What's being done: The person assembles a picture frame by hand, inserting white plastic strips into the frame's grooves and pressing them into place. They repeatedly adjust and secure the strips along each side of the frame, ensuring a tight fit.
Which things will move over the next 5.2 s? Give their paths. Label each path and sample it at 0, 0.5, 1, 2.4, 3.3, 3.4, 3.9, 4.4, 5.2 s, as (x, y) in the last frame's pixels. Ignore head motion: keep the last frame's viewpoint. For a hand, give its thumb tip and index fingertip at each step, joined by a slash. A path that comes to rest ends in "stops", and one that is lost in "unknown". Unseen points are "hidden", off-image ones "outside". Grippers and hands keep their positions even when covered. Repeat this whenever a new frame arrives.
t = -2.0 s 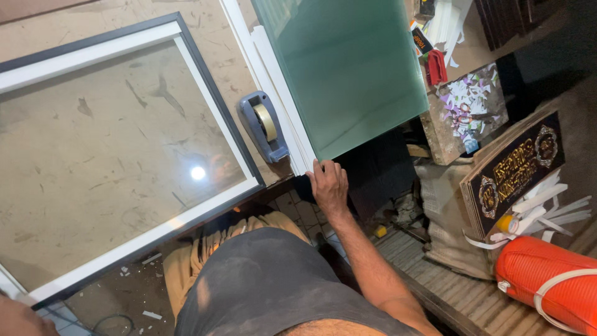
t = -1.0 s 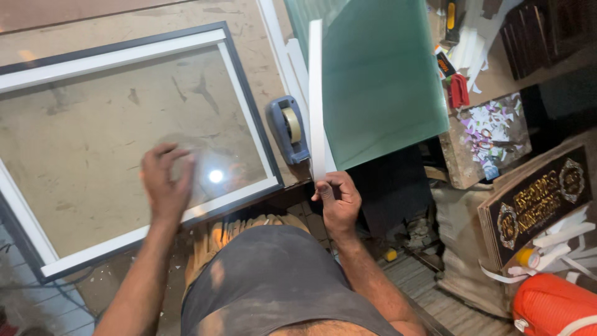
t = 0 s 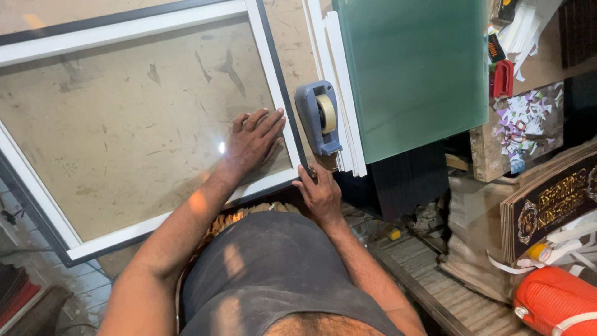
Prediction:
left hand: (280, 140)/(282, 118) (277, 135)/(277, 118) (275, 136)/(275, 119) (278, 143)/(284, 126) (280, 153)/(282, 127) (281, 155)/(282, 127) (282, 174)/(278, 125) stops
right hand: (294, 181)/(300, 164) (293, 170)/(301, 162) (294, 165)/(300, 165) (337, 144)/(339, 141) (335, 155)/(337, 155) (335, 154)/(339, 153) (318, 175)/(314, 174) (300, 173)/(312, 170) (298, 176)/(307, 177)

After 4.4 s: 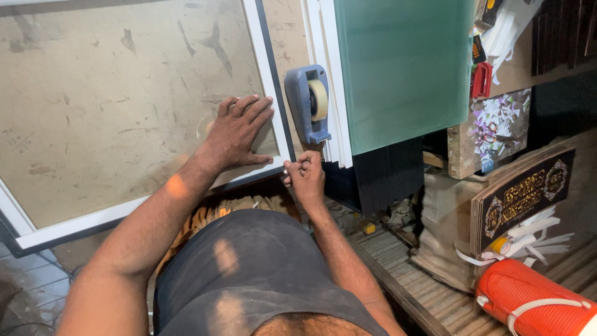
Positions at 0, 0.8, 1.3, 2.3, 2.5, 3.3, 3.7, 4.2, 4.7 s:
white plastic strip: (265, 73) (262, 76) (261, 76) (260, 75) (262, 73) (261, 71) (283, 56) stops
piece of clear tape: hidden hidden hidden hidden hidden (320, 144) (323, 153) (333, 72) (286, 17)
left hand: (270, 165)/(268, 111) (268, 166)/(267, 115) (268, 167)/(267, 115) (269, 167)/(267, 115) (269, 165)/(268, 113) (269, 155)/(266, 111) (286, 129)/(279, 106) (326, 80)/(322, 73) (283, 26)/(280, 23)
right hand: (287, 162)/(300, 159) (286, 165)/(296, 166) (282, 162)/(293, 161) (316, 146)/(328, 141) (322, 131)/(322, 133) (321, 144)/(323, 145) (321, 152)/(329, 150) (325, 94)/(338, 56) (294, 17)/(291, 16)

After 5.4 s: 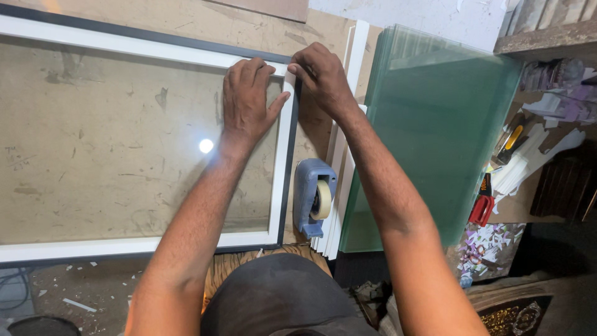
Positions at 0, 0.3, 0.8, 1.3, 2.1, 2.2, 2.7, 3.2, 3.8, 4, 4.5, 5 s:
piece of clear tape: (290, 65) (289, 62) (292, 61) (308, 131) (302, 99) (292, 91) (284, 70) (278, 68) (282, 66) stops
left hand: (286, 98)/(271, 69) (287, 98)/(271, 69) (286, 97)/(270, 68) (295, 105)/(295, 88) (294, 116)/(290, 110) (287, 102)/(279, 91) (285, 93)/(271, 70) (285, 92)/(270, 69) (286, 90)/(286, 66) (289, 88)/(291, 63) (290, 88)/(287, 51) (290, 85)/(285, 48)
right hand: (290, 66)/(296, 66) (287, 62)/(294, 61) (295, 59)/(300, 61) (324, 120)/(318, 131) (306, 100)/(309, 100) (300, 87)/(304, 87) (286, 68)/(293, 66) (279, 69)/(292, 58) (357, 145)/(368, 133) (346, 212)/(354, 202) (318, 228)/(321, 225) (323, 242)/(320, 240)

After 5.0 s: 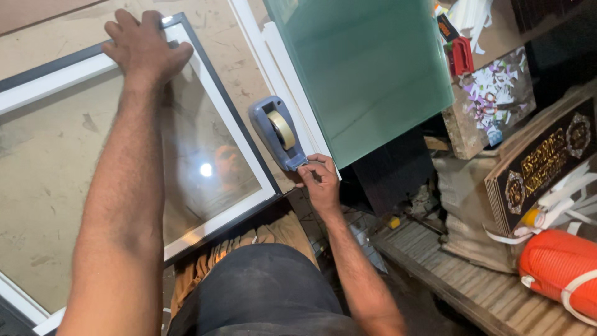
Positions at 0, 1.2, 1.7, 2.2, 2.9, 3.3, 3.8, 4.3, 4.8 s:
white plastic strip: (303, 101) (289, 115) (296, 115) (318, 141) outside outside outside outside outside
left hand: (182, 52)/(155, 23) (194, 223)/(166, 206) (214, 228)/(193, 210) (279, 244)/(277, 223) outside outside outside outside outside
right hand: (301, 168)/(300, 169) (325, 193)/(338, 186) (331, 196)/(343, 186) (314, 238)/(332, 219) (32, 323)/(35, 298) outside outside (20, 327)/(13, 301) (10, 329)/(3, 311)

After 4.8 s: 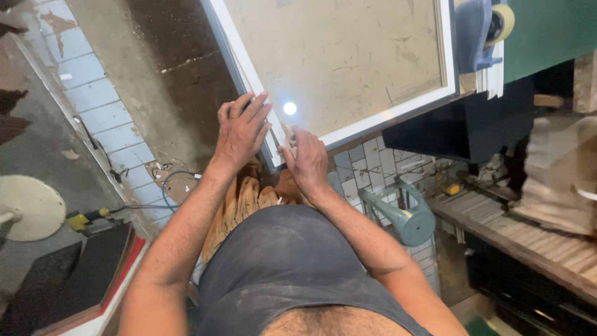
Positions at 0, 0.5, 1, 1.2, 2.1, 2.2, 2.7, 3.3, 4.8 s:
white plastic strip: (248, 70) (240, 69) (249, 76) (248, 75) (252, 72) (251, 71) (251, 71) (253, 63) (243, 93)
left hand: (269, 126)/(269, 105) (275, 126)/(276, 105) (273, 131)/(273, 109) (274, 133)/(271, 110) (278, 149)/(270, 112) (278, 148)/(270, 111) (277, 148)/(268, 111) (281, 149)/(273, 113) (313, 162)/(268, 148)
right hand: (282, 149)/(293, 127) (291, 145)/(296, 121) (286, 153)/(292, 131) (286, 157)/(294, 132) (298, 158)/(298, 143) (293, 157)/(299, 140) (286, 152)/(299, 145) (293, 157)/(293, 151) (535, 57)/(525, 60)

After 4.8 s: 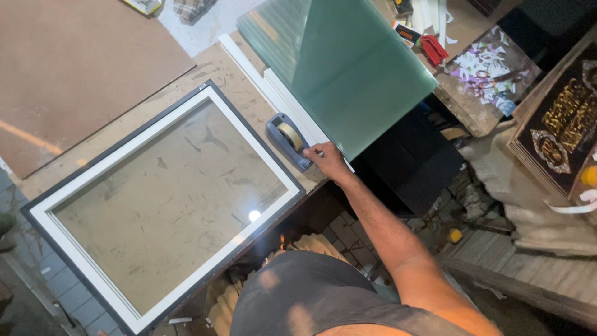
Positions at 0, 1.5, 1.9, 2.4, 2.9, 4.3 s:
white plastic strip: (86, 268) (86, 268) (86, 268) (86, 268) (58, 239) (76, 228)
piece of clear tape: hidden (267, 191) (106, 249) (18, 259) (7, 239) (12, 244)
left hand: (158, 312)/(106, 318) (149, 286)/(128, 276) (109, 259)/(100, 256) (12, 267)/(20, 262) (44, 245)/(16, 246) (76, 239)/(35, 238)
right hand: (306, 154)/(308, 154) (266, 193)/(271, 189) (123, 269)/(107, 254) (18, 259)/(24, 252) (5, 236)/(7, 233) (17, 246)/(6, 237)

